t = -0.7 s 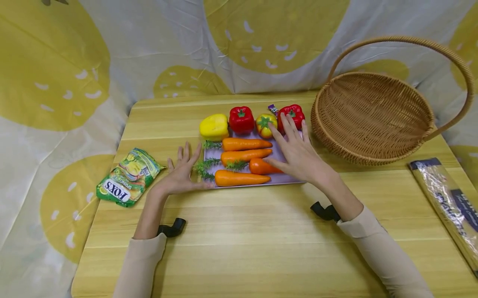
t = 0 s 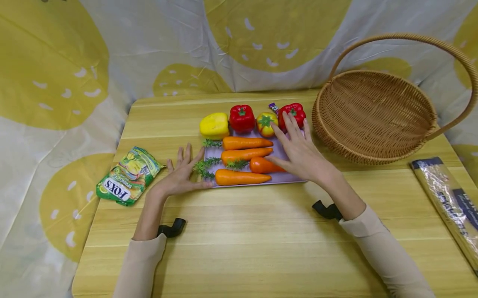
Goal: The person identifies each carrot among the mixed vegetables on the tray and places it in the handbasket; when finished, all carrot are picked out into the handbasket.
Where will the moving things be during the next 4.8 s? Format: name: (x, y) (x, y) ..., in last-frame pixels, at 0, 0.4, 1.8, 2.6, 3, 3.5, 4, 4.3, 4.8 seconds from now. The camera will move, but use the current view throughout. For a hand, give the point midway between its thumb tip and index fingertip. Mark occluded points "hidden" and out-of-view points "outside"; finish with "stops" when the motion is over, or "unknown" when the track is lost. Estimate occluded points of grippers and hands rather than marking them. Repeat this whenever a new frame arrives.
dark red-orange carrot: (267, 165) (267, 165) (267, 165) (267, 166) (267, 166) (272, 158) (302, 134) (330, 118) (348, 114)
right hand: (264, 141) (262, 145) (255, 166) (253, 166) (253, 166) (260, 158) (288, 125) (319, 103) (338, 96)

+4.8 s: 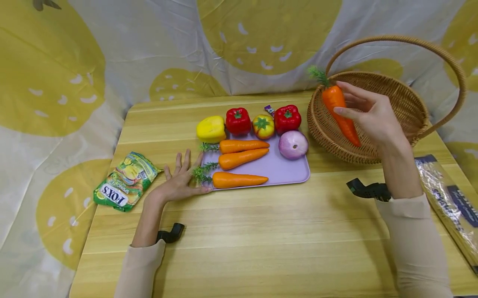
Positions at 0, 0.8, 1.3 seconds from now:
dark red-orange carrot: (341, 114) (365, 119) (367, 98)
right hand: (332, 96) (354, 98) (355, 77)

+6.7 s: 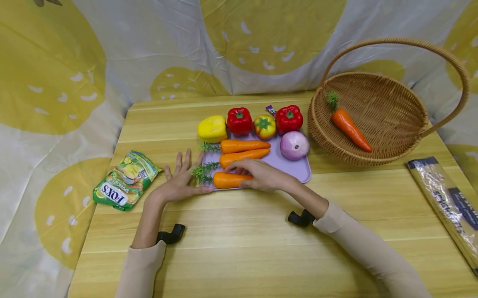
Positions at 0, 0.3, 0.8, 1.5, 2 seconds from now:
thick orange carrot: (237, 180) (237, 180) (238, 181) (245, 167) (278, 130)
right hand: (227, 179) (227, 180) (227, 180) (240, 166) (273, 130)

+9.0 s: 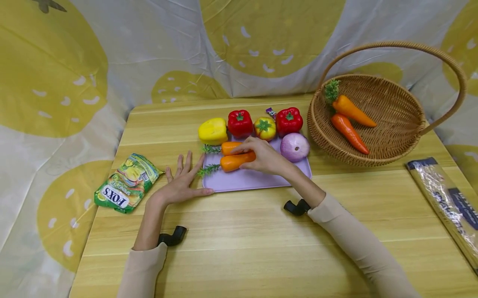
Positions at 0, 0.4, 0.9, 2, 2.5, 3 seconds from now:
orange carrot with leafy top: (241, 160) (241, 160) (238, 168) (246, 177) (259, 164) (282, 141)
right hand: (231, 161) (230, 161) (227, 169) (237, 178) (249, 164) (274, 141)

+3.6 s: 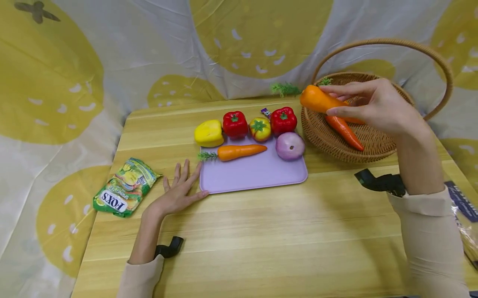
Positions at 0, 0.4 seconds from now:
orange carrot with leafy top: (329, 103) (343, 93)
right hand: (324, 102) (337, 89)

